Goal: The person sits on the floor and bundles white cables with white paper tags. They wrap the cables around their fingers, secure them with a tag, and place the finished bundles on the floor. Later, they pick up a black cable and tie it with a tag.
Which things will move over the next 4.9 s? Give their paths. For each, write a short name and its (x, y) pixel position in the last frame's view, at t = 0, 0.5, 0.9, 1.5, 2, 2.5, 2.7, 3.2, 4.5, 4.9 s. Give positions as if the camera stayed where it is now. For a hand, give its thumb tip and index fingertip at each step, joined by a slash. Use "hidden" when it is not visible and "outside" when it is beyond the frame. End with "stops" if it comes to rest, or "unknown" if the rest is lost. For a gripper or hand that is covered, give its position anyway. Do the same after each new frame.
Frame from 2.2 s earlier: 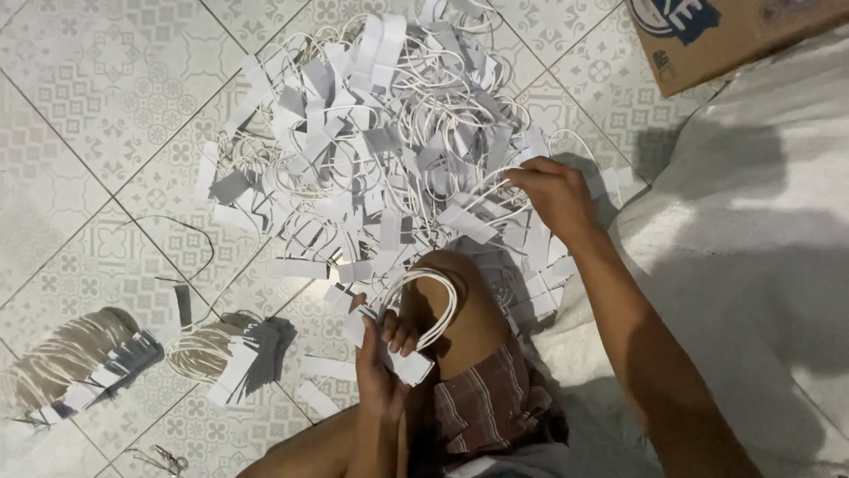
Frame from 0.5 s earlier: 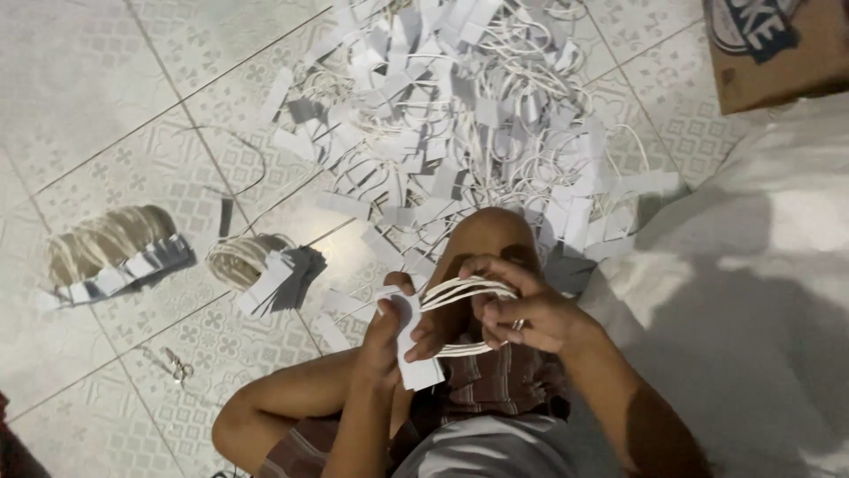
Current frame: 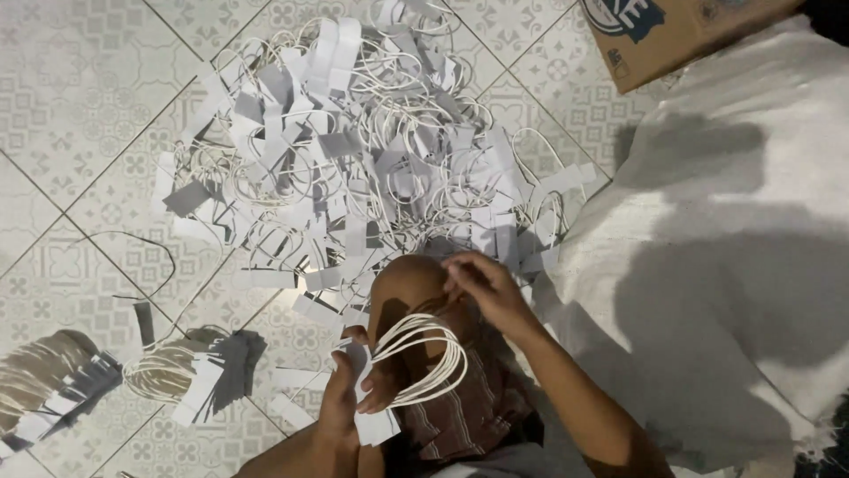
bundle of white cord loops with paper tags: (398, 372) (394, 351) (396, 348) (392, 357) (386, 354) (357, 354) (339, 365) (332, 432) (301, 426) (270, 446)
loose white cord loops with paper tags: hidden hidden hidden hidden (449, 207) (428, 220) (423, 257) (439, 426) (363, 477) (386, 385)
left hand: (336, 353)/(363, 348) (337, 334)/(362, 333) (336, 335)/(363, 332) (335, 343)/(362, 340) (321, 346)/(349, 341) (268, 359)/(323, 365) (255, 372)/(314, 374) (301, 452)/(305, 383) (240, 477)/(264, 408) (230, 470)/(242, 451)
right hand: (454, 271)/(443, 269) (456, 229)/(452, 224) (473, 220)/(463, 217) (468, 216)/(450, 214) (462, 207)/(440, 205) (443, 203)/(439, 197) (427, 223)/(413, 184) (331, 358)/(314, 344) (301, 429)/(311, 437) (387, 373)/(384, 367)

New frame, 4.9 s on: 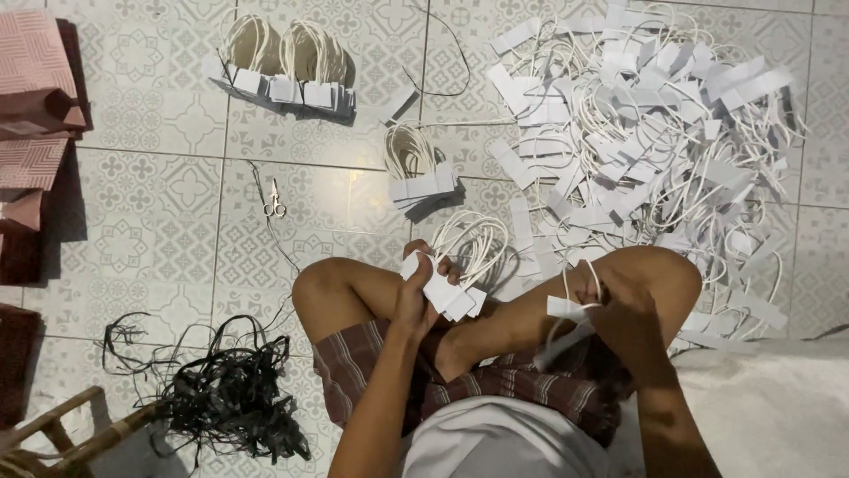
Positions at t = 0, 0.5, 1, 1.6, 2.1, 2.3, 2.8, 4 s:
bundle of white cord loops with paper tags: (459, 266) (457, 257) (480, 278) (491, 290) (485, 302) (484, 301) (488, 336) outside
loose white cord loops with paper tags: (573, 308) (566, 301) (541, 272) (501, 273) hidden hidden hidden hidden
left hand: (420, 252)/(430, 249) (389, 252)/(426, 238) (427, 299)/(459, 253) (461, 289)/(467, 256) (455, 271)/(469, 260) (457, 281)/(486, 270) (474, 352)/(472, 290) outside
right hand: (581, 301)/(591, 296) (562, 293)/(601, 298) (576, 240)/(569, 243) (532, 263)/(536, 254) (530, 289)/(523, 282) (529, 306)/(529, 275) (525, 324)/(537, 272) outside

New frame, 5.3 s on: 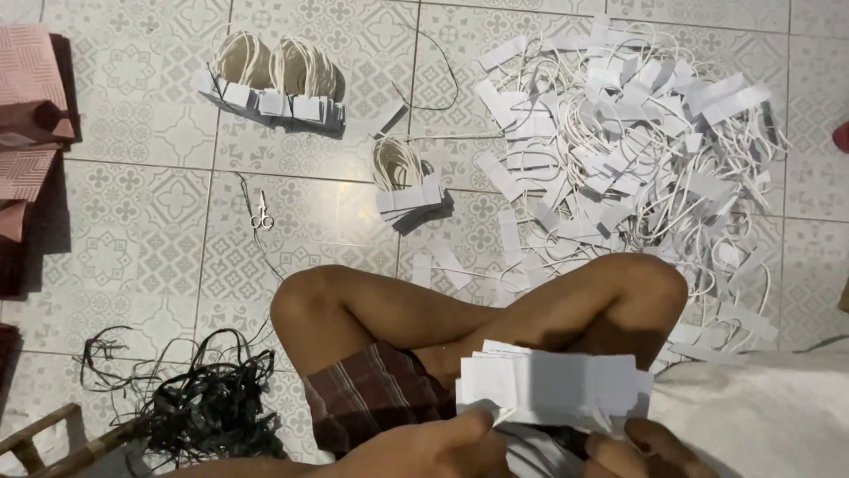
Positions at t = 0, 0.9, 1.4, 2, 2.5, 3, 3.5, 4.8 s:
bundle of white cord loops with paper tags: (550, 392) (540, 379) (507, 384) (500, 343) (487, 329) (490, 352) (484, 332) (420, 223)
left hand: (487, 457)/(484, 458) (479, 458)/(470, 457) (483, 430)/(503, 352) (478, 365)/(471, 264) (482, 360)/(456, 314) (463, 407)/(504, 326) (485, 396)/(458, 366) (407, 237)/(397, 234)
right hand: (601, 457)/(590, 437) (585, 473)/(555, 452) (571, 404)/(548, 369) (572, 340)/(571, 382) (541, 302)/(514, 285) (512, 311)/(498, 314) (524, 318)/(510, 277) (431, 272)/(412, 243)

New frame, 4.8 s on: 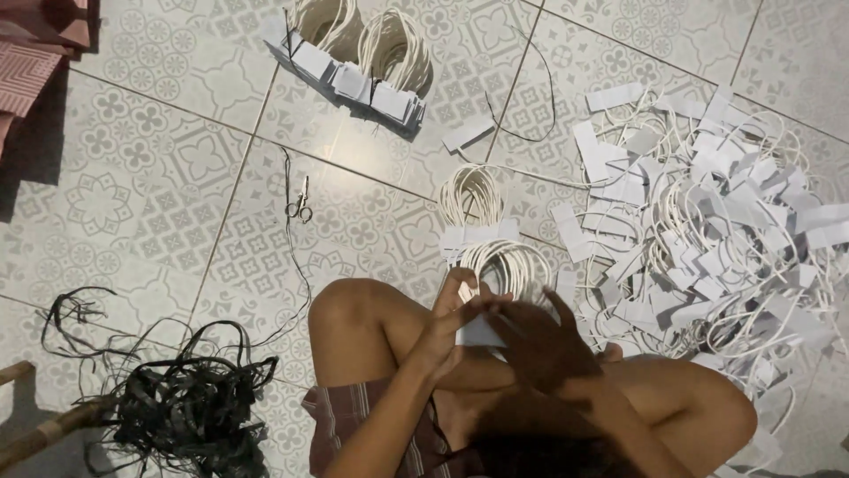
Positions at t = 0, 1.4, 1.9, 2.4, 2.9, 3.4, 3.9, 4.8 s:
bundle of white cord loops with paper tags: (499, 285) (481, 202) (472, 201) (468, 212) (485, 246) (486, 256) (486, 250) (496, 258)
thin black string: (291, 246) (291, 246) (291, 246) (291, 246) (291, 246) (291, 246) (284, 232) (380, 214)
left hand: (486, 303)/(471, 291) (464, 211)/(441, 169) (456, 206)/(437, 177) (456, 220)/(442, 187) (474, 244)/(452, 208) (454, 250)/(422, 197) (281, 238)/(279, 245) (379, 218)/(386, 212)
right hand: (495, 342)/(489, 312) (475, 200)/(509, 166) (483, 197)/(489, 178) (481, 209)/(485, 192) (476, 241)/(502, 209) (492, 238)/(491, 174) (483, 222)/(468, 197) (486, 231)/(476, 219)

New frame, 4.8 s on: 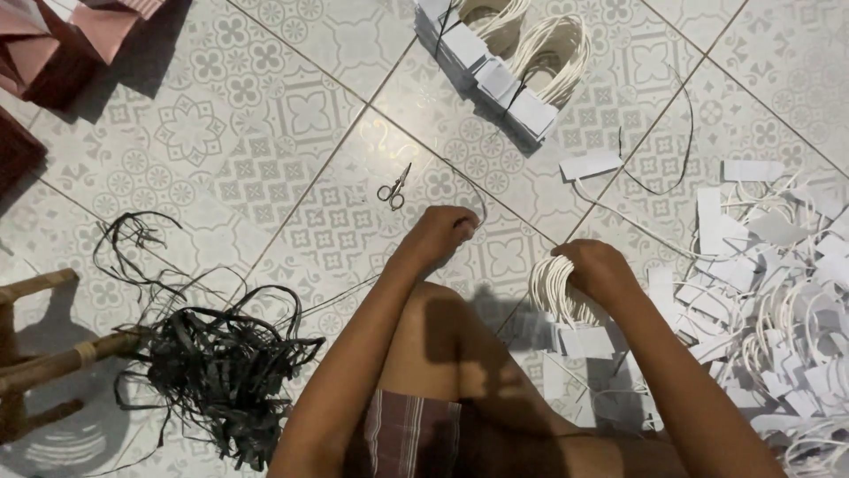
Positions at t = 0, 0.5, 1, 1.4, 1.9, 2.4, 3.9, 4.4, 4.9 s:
bundle of white cord loops with paper tags: (568, 303) (583, 314) (589, 313) (593, 324) (534, 292) (545, 264) (548, 312) (563, 342) (595, 333)
thin black string: (471, 226) (541, 237) (543, 233) (369, 322) (369, 322) (369, 322) (513, 255) (514, 262) (480, 278)
left hand: (468, 230)/(475, 225) (531, 240)/(536, 238) (536, 237)/(544, 229) (538, 327)/(521, 312) (531, 301)/(464, 248) (510, 262)/(507, 259) (507, 260)/(511, 249) (508, 261)/(513, 244) (480, 250)/(454, 214)
right hand: (567, 272)/(557, 255) (586, 281)/(586, 269) (603, 278)/(593, 273) (601, 281)/(593, 274) (554, 240)/(541, 237) (542, 241)/(540, 242) (519, 261)/(522, 259) (516, 278)/(508, 269) (506, 283)/(497, 275)

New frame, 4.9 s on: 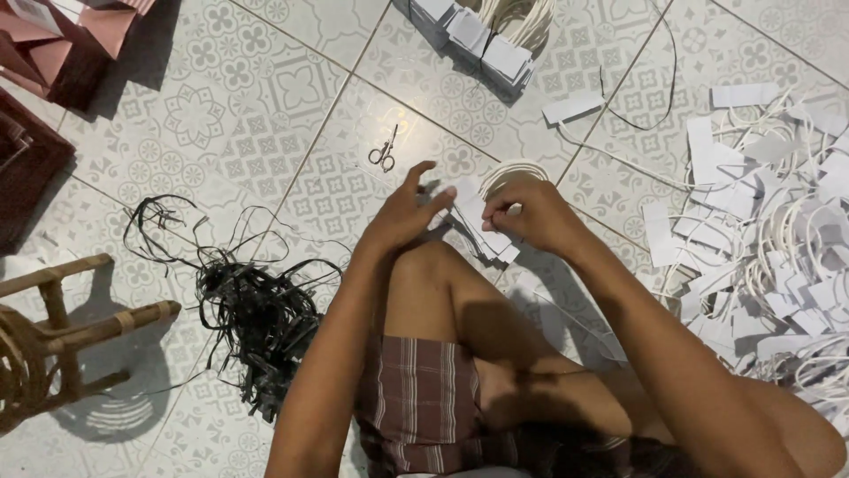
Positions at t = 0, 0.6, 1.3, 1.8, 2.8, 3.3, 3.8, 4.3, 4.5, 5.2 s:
bundle of white cord loops with paper tags: (494, 215) (494, 215) (494, 215) (557, 187) (546, 182) (555, 185) stops
thin black string: (464, 219) (484, 200) (471, 191) (473, 186) (476, 173) (474, 175) (479, 190) (473, 180) (481, 189) (497, 194)
tangle of black string: (261, 325) (261, 325) (261, 325) (261, 325) (261, 325) (261, 325) (261, 325) (261, 325) (353, 276) (348, 256)
left hand: (459, 190)/(437, 164) (476, 140)/(471, 162) (454, 196)/(450, 195) (541, 215)/(485, 167) (533, 201)/(486, 165) (456, 187)/(447, 183) (494, 199)/(494, 195) (462, 197)/(444, 179) (489, 196)/(499, 187) (501, 207)/(509, 189)
right hand: (489, 222)/(480, 215) (505, 201)/(504, 196) (528, 176)/(528, 173) (531, 177)/(533, 178) (527, 182)/(527, 175) (520, 177)/(516, 167) (525, 175)/(529, 163) (551, 165)/(550, 156) (549, 168)/(547, 160) (505, 199)/(498, 192)

